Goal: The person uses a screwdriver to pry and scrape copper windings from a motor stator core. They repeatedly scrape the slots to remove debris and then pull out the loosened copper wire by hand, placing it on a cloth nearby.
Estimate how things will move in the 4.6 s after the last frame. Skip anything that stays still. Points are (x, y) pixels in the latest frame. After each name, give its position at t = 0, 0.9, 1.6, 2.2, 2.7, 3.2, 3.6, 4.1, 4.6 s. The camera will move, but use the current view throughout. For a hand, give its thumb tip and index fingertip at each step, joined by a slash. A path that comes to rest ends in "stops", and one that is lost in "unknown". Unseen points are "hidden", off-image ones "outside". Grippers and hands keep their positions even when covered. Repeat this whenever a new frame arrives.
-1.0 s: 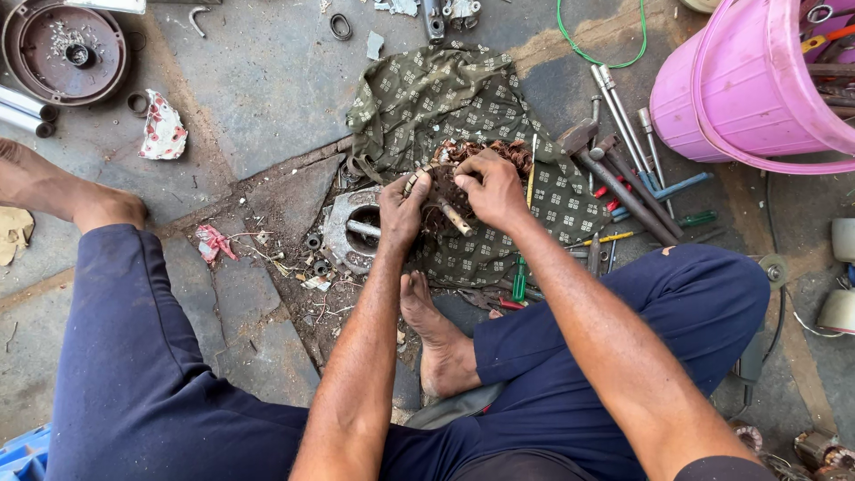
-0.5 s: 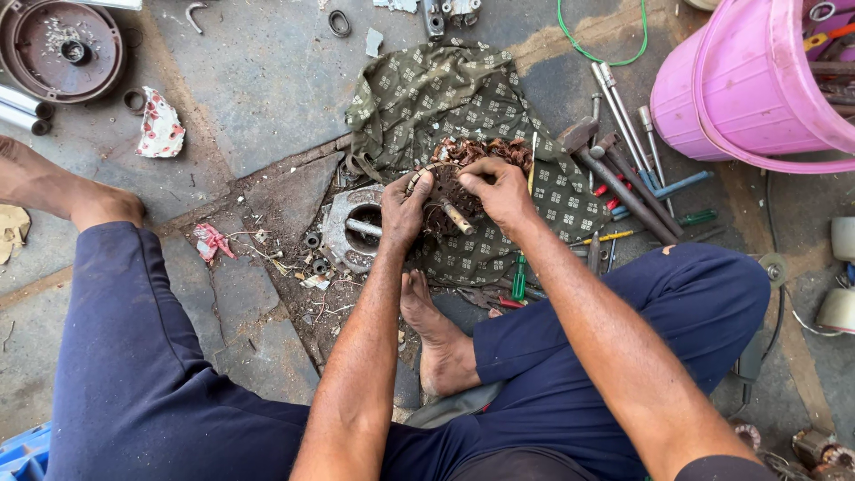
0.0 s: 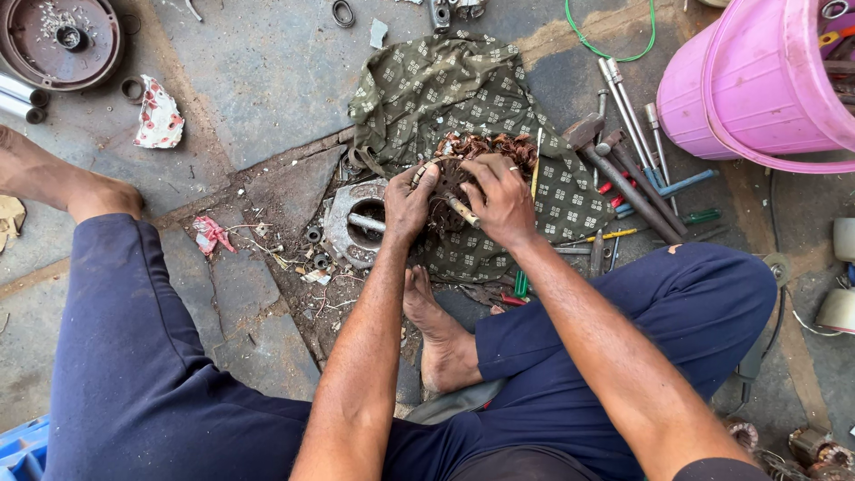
right hand: (463, 184)/(466, 165) (475, 179)/(479, 186) (526, 167)/(524, 164) (467, 171)/(471, 163) (484, 182)/(488, 184) (521, 163)/(523, 150) (446, 180)/(456, 167) (463, 180)/(471, 178) (463, 187)/(474, 184)

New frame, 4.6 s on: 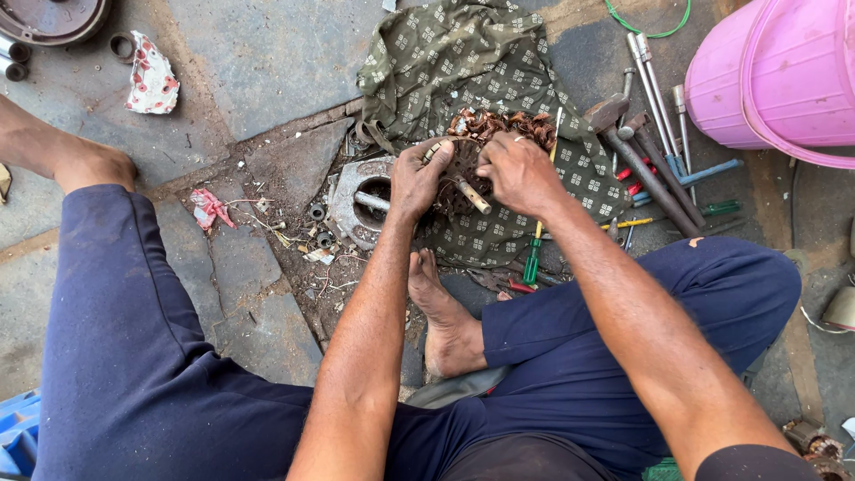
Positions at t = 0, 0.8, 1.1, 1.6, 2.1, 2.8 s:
round slotted motor stator core with shaft: (457, 176) (457, 169) (456, 170) (453, 170) (451, 160) (499, 173)
left hand: (450, 146)/(447, 139) (444, 141)/(440, 139) (444, 141)/(440, 140) (438, 138)/(439, 137) (413, 124)/(440, 134) (463, 165)/(484, 156)
right hand: (477, 168)/(488, 165) (501, 144)/(502, 133) (483, 142)/(489, 143) (572, 110)/(572, 118) (530, 159)/(532, 140) (548, 157)/(530, 157)

